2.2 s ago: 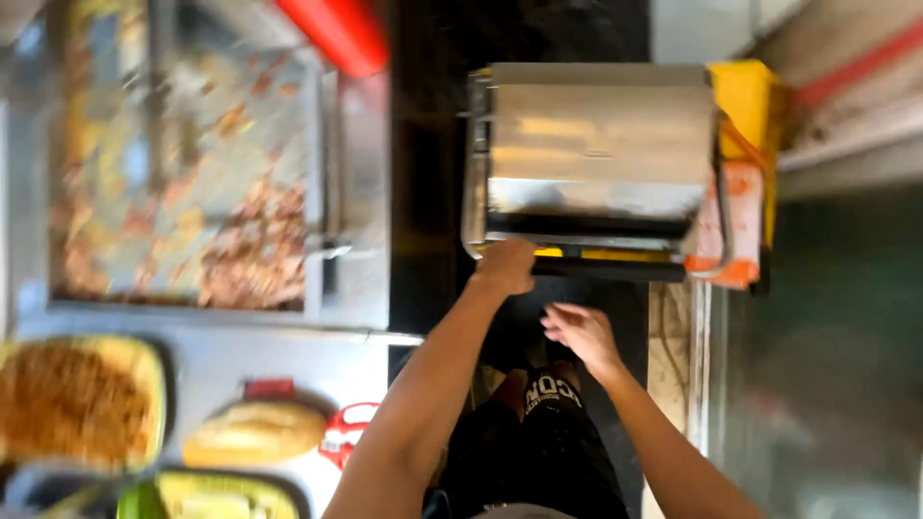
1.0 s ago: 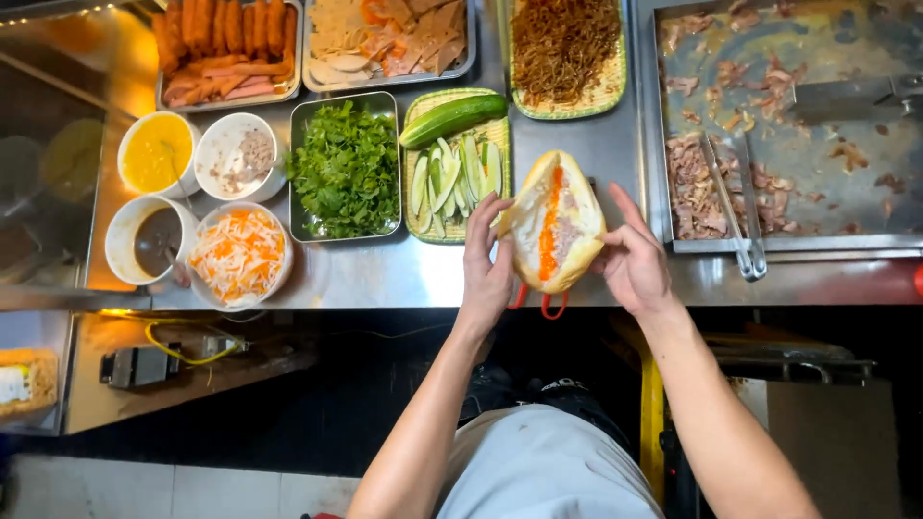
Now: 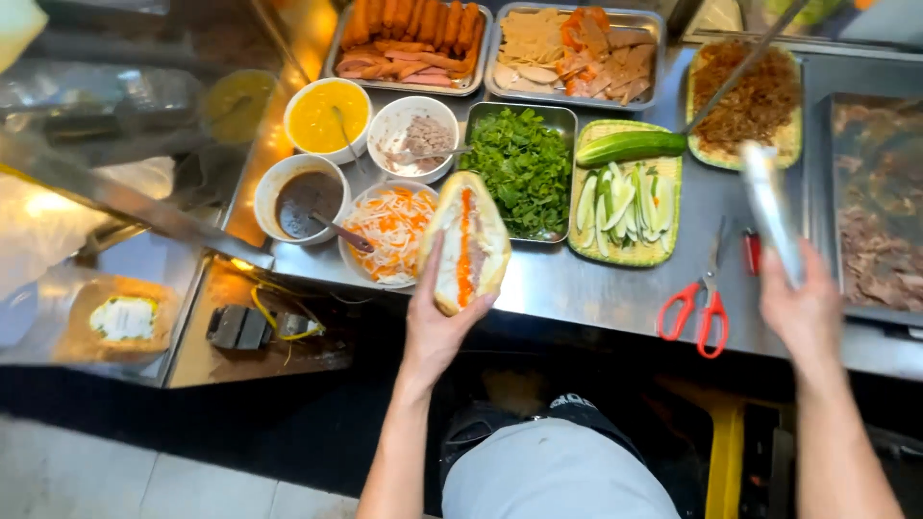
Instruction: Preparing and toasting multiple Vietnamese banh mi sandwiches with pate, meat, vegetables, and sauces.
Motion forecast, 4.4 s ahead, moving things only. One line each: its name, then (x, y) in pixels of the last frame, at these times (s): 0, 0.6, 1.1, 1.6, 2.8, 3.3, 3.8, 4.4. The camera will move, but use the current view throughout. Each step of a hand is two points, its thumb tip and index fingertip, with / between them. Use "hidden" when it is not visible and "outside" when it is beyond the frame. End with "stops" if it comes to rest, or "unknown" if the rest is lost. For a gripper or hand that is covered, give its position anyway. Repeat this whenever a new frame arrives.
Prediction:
filled baguette with pate and chili sauce: (464, 244) (393, 223) (472, 238) (729, 248) (838, 216) (832, 229) (825, 232) (835, 207)
metal tongs: (772, 213) (476, 117) (635, 178) outside outside outside outside outside
portion of grilled meat pieces: hidden hidden hidden outside outside (888, 212) (893, 214) (911, 199)
left hand: (497, 301)/(449, 230) (395, 268)/(343, 206) (483, 284)/(449, 208) (789, 309)/(767, 217) (898, 287)/(865, 177) (897, 295)/(844, 186) (922, 284)/(857, 192) (916, 267)/(886, 179)
right hand: (776, 261)/(800, 247) (486, 145)/(500, 118) (636, 224)/(661, 197) outside outside outside outside outside

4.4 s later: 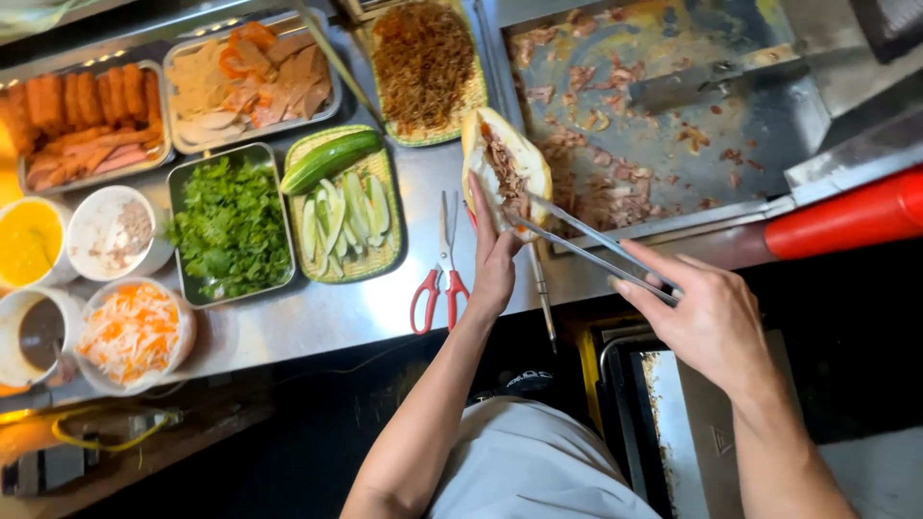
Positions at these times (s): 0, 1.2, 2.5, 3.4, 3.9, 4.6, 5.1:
filled baguette with pate and chili sauce: (505, 173) outside (6, 294) outside outside outside outside
metal tongs: (594, 249) (121, 162) (120, 138) (95, 214) (34, 341) (135, 366) (146, 339)
pink sausage strip: hidden hidden hidden (21, 252) outside outside outside
portion of grilled meat pieces: (506, 173) (4, 349) (54, 296) (48, 307) hidden hidden hidden
left hand: (513, 237)/(469, 168) outside (13, 331)/outside (10, 344)/outside outside outside outside
right hand: (621, 285)/(626, 244) (121, 191)/(120, 165) (116, 160)/(110, 131) (66, 223)/(80, 199) (20, 377)/(22, 336) (138, 396)/(127, 369) (147, 373)/(150, 338)

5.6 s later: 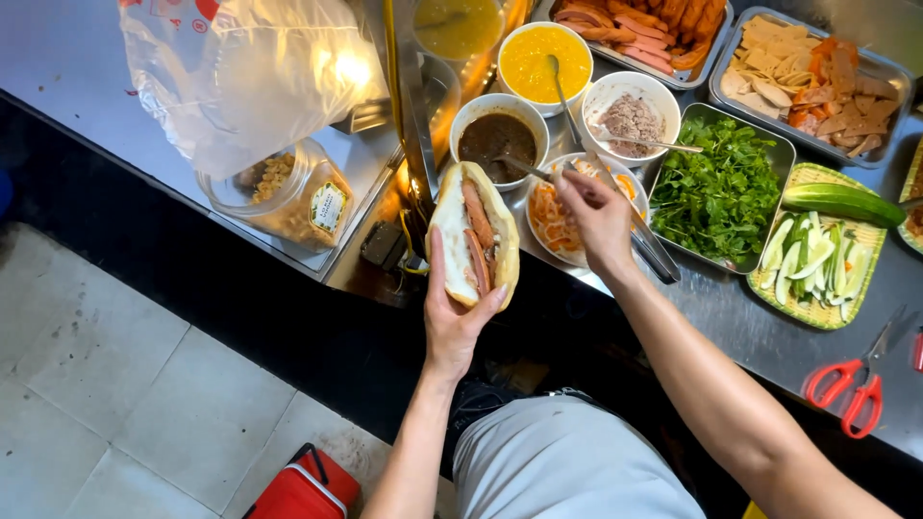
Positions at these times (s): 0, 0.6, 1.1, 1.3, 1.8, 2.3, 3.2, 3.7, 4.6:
filled baguette with pate and chili sauce: (475, 236) (470, 232) (497, 144) (496, 122) (507, 160) (495, 200) outside outside outside
sauce ladle with dark handle: (531, 170) (554, 126) (642, 117) (639, 154) (630, 98) (596, 125) (785, 205) hidden hidden
orange-brown sausage strip: (477, 212) (472, 210) (497, 121) (495, 92) (508, 128) (494, 174) outside hidden hidden
pink sausage strip: (477, 261) (472, 257) (506, 167) (508, 172) (512, 190) (498, 225) hidden hidden hidden
left hand: (498, 289)/(433, 226) (497, 287)/(433, 219) (541, 203)/(461, 133) (549, 182)/(463, 113) (550, 232)/(454, 144) (539, 264)/(464, 182) outside outside outside
right hand: (552, 203)/(566, 168) (616, 137)/(611, 130) (767, 133)/(748, 134) (770, 169)/(750, 169) (785, 162)/(770, 156) (679, 186)/(669, 174) (889, 460)/outside outside outside

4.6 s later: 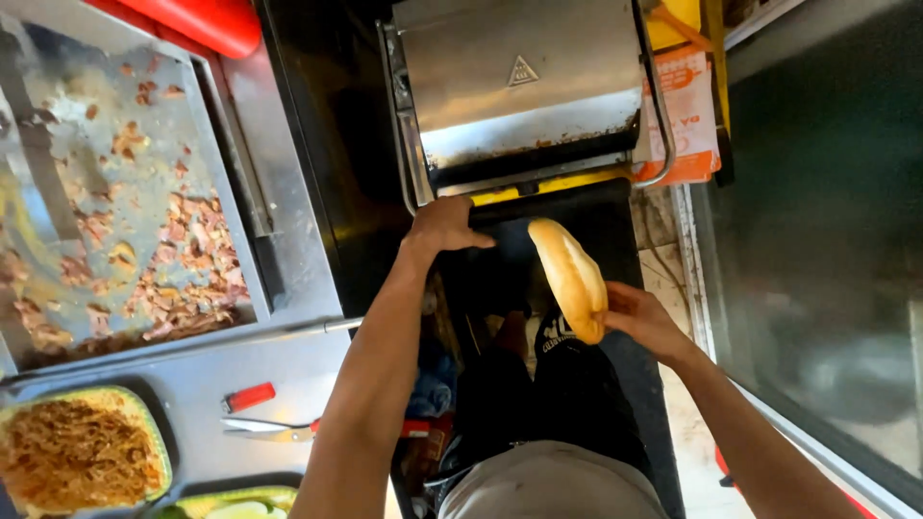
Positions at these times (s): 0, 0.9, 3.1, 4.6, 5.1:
red-handled scissors: (296, 430) (296, 430) (296, 430) (259, 436) hidden
left hand: (495, 236)/(462, 225) (449, 179)/(442, 168) unknown
right hand: (596, 313)/(590, 281) (519, 152)/(519, 144) (350, 397)/(342, 358) outside unknown

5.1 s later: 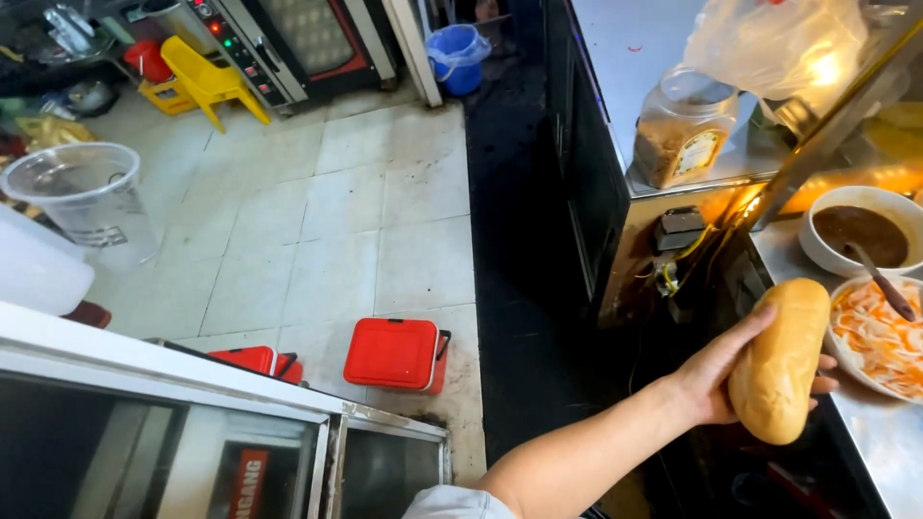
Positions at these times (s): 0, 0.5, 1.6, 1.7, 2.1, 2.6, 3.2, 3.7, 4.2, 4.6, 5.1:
plain baguette: (780, 360) (865, 360) outside outside outside outside outside outside outside outside outside
left hand: (770, 328)/(815, 353) (807, 319)/(882, 349) outside outside outside outside outside outside outside (921, 328)/outside outside

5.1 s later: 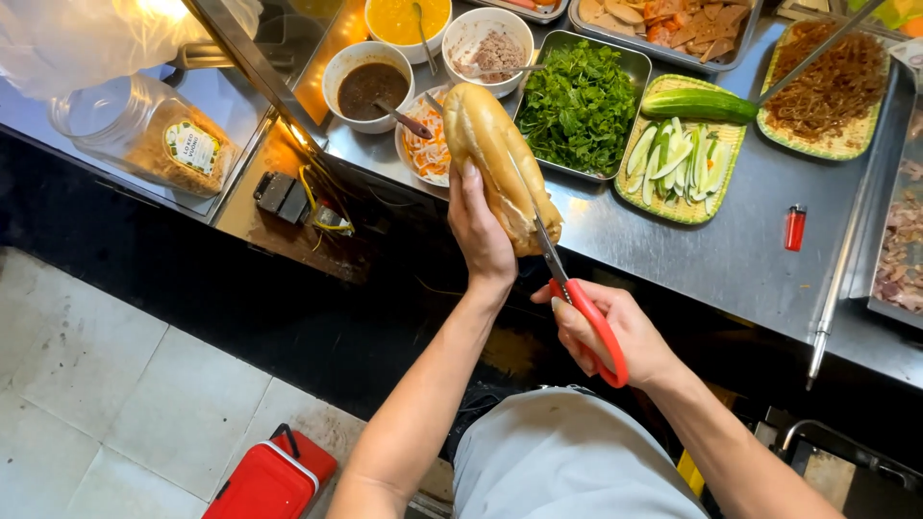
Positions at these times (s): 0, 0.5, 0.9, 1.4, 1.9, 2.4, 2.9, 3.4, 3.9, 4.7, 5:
plain baguette: (500, 167) (494, 183) (526, 200) (590, 185) (552, 197) (486, 208) (323, 242) (345, 162) (380, 100) (332, 109) (329, 106)
red-handled scissors: (562, 281) (552, 260) (559, 255) (668, 272) (745, 264) (756, 257) (756, 257) (756, 257) (756, 257) (756, 257) hidden
left hand: (464, 167)/(476, 140) (469, 185)/(475, 156) (509, 204)/(523, 194) (571, 183)/(575, 160) (561, 206)/(533, 178) (499, 255)/(436, 187) (319, 275)/(314, 247) (347, 210)/(298, 140) (384, 159)/(360, 97) (353, 152)/(306, 102) (355, 154)/(311, 97)
right hand: (563, 308)/(540, 302) (565, 274)/(525, 293) (569, 268)/(530, 284) (678, 291)/(640, 293) (726, 291)/(766, 267) (498, 230)/(512, 136) (364, 258)/(336, 218) (377, 209)/(376, 114) (414, 136)/(396, 53) (434, 53)/(440, 25) (428, 23)/(435, 27)

